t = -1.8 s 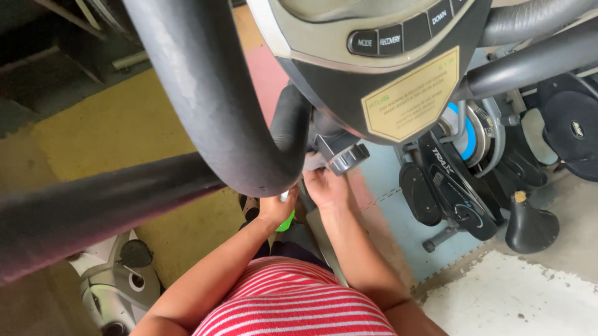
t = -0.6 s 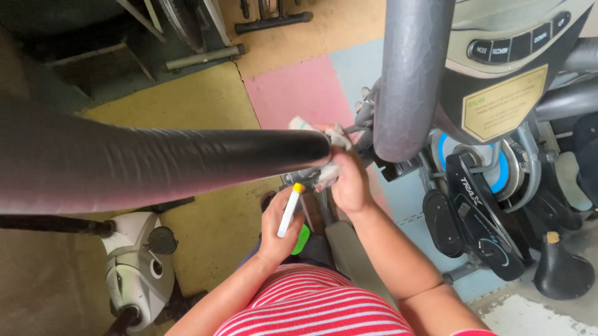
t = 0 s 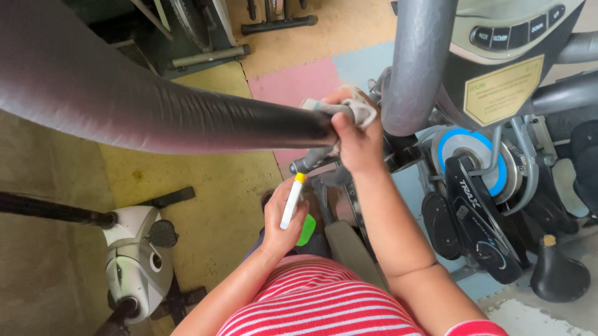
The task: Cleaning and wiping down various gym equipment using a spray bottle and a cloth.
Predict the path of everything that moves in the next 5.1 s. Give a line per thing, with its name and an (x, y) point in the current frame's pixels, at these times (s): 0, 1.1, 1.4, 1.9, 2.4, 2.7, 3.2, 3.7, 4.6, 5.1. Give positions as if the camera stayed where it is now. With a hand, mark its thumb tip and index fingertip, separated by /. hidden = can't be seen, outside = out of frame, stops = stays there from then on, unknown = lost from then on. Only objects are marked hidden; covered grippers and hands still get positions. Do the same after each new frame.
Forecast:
green spray bottle with white and yellow nozzle: (295, 209) (286, 231) (293, 228) (274, 189) (256, 180) (257, 174) (262, 175) (256, 175) (292, 117) (258, 176)
gray cleaning cloth: (346, 112) (356, 119) (365, 110) (349, 95) (365, 97) (357, 110) (363, 104) (377, 96) (373, 106) (355, 117)
left hand: (302, 204)/(303, 178) (293, 224)/(290, 197) (301, 221)/(299, 194) (284, 185)/(290, 158) (276, 150)/(281, 135) (283, 143)/(282, 145) (285, 148)/(291, 142) (283, 144)/(291, 138) (226, 143)/(235, 136) (213, 146)/(225, 139)
right hand: (338, 120)/(329, 111) (356, 129)/(346, 113) (370, 118)/(362, 96) (353, 117)/(341, 95) (368, 103)/(371, 87) (354, 127)/(350, 111) (349, 112)/(364, 89) (381, 95)/(402, 74) (404, 88)/(430, 84) (399, 84)/(407, 76)

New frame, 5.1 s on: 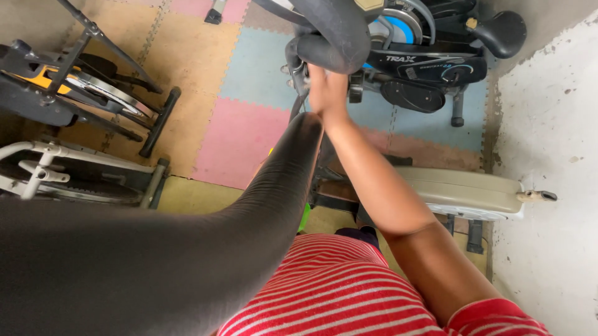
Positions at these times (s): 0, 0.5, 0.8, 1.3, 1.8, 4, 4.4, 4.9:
green spray bottle with white and yellow nozzle: (304, 217) (302, 223) (305, 227) (310, 233) (295, 258) (319, 313) (372, 249) (400, 214)
gray cleaning cloth: (325, 104) (338, 130) (316, 129) (324, 126) (344, 272) (338, 149) (362, 109) (350, 104)
left hand: (256, 238)/(255, 225) (297, 181)/(295, 167) (301, 192)/(297, 176) (316, 221)/(309, 196) (300, 246)/(285, 223) (326, 297)/(305, 271) (381, 225)/(358, 209) (404, 186)/(379, 174)
right hand: (310, 56)/(307, 47) (346, 147)/(332, 109) (330, 151)/(321, 107) (341, 116)/(322, 98) (357, 316)/(338, 167) (334, 173)/(317, 103) (350, 126)/(369, 80) unknown

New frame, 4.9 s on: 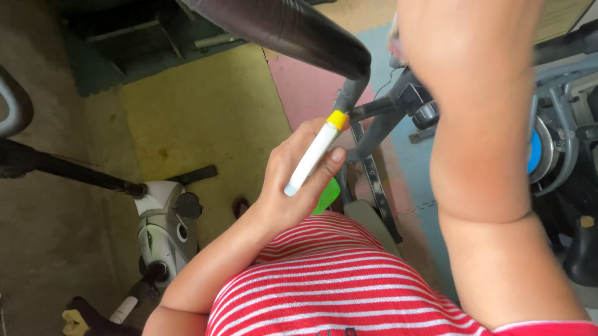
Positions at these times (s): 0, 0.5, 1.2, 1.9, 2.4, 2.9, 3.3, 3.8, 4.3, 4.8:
green spray bottle with white and yellow nozzle: (316, 166) (309, 165) (276, 166) (218, 152) (168, 163) (156, 177) (201, 178) (270, 184) (272, 185) (240, 210)
gray cleaning cloth: (395, 63) (392, 37) (353, 58) (368, 70) (369, 72) (370, 100) (345, 124) (320, 128) (311, 148) (235, 166)
left hand: (343, 152)/(342, 127) (331, 149)/(328, 126) (295, 150)/(291, 127) (232, 146)/(237, 122) (179, 161)/(187, 140) (166, 175)/(181, 157) (211, 177)/(222, 158) (284, 182)/(289, 165) (289, 186)/(276, 161) (244, 212)/(237, 193)

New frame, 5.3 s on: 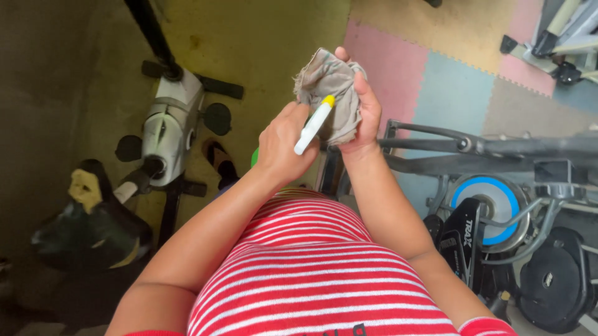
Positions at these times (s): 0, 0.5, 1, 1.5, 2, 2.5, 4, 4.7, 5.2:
green spray bottle with white and yellow nozzle: (306, 133) (205, 72) (185, 37) (192, 5) outside outside outside outside outside
gray cleaning cloth: (331, 95) (230, 20) outside outside outside outside outside outside outside
left hand: (310, 136)/(312, 117) (213, 82)/(208, 54) (194, 44)/(179, 2) (201, 8)/outside outside outside outside outside outside
right hand: (362, 72)/(342, 49) outside outside outside outside outside outside outside outside

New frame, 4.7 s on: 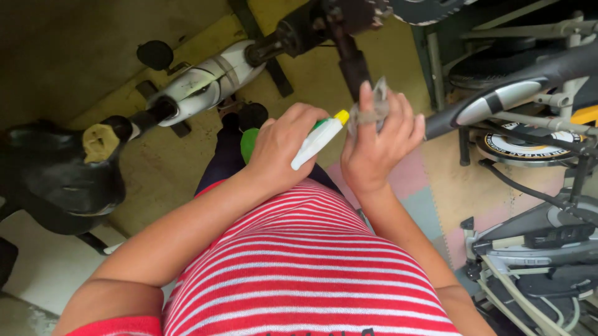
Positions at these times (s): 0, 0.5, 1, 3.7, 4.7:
green spray bottle with white and yellow nozzle: (306, 141) (256, 97) (234, 42) outside (292, 105)
gray cleaning cloth: (371, 110) (361, 91) outside hidden (388, 92)
left hand: (316, 147)/(327, 117) (266, 105)/(268, 65) (245, 45)/(248, 6) outside (294, 121)/(297, 92)
right hand: (352, 121)/(360, 89) (349, 100)/(357, 63) (254, 10)/outside outside (382, 93)/(408, 54)

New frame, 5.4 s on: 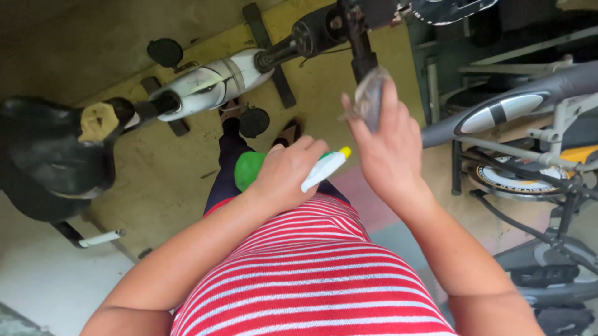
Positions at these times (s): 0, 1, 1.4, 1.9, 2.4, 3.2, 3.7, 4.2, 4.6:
green spray bottle with white and yellow nozzle: (308, 170) (295, 138) (300, 85) (265, 70) (241, 37) (281, 35) (281, 33) (286, 37) (294, 62)
gray cleaning cloth: (368, 99) (368, 137) (336, 106) (304, 13) (319, 13) (347, 55) (328, 64) (340, 59) (332, 79)
left hand: (317, 175)/(323, 155) (300, 142)/(295, 120) (306, 85)/(299, 71) (268, 75)/(266, 44) (249, 45)/(252, 9) (288, 45)/(297, 6) (289, 39)/(295, 5) (293, 42)/(295, 8) (301, 64)/(294, 18)
right hand: (364, 131)/(353, 97) (362, 154)/(347, 136) (332, 119)/(339, 89) (296, 34)/(294, 14) (284, 37)/(287, 24) (374, 25)/(359, 5) (359, 52)/(354, 31) (362, 37)/(354, 20) (380, 47)/(360, 39)

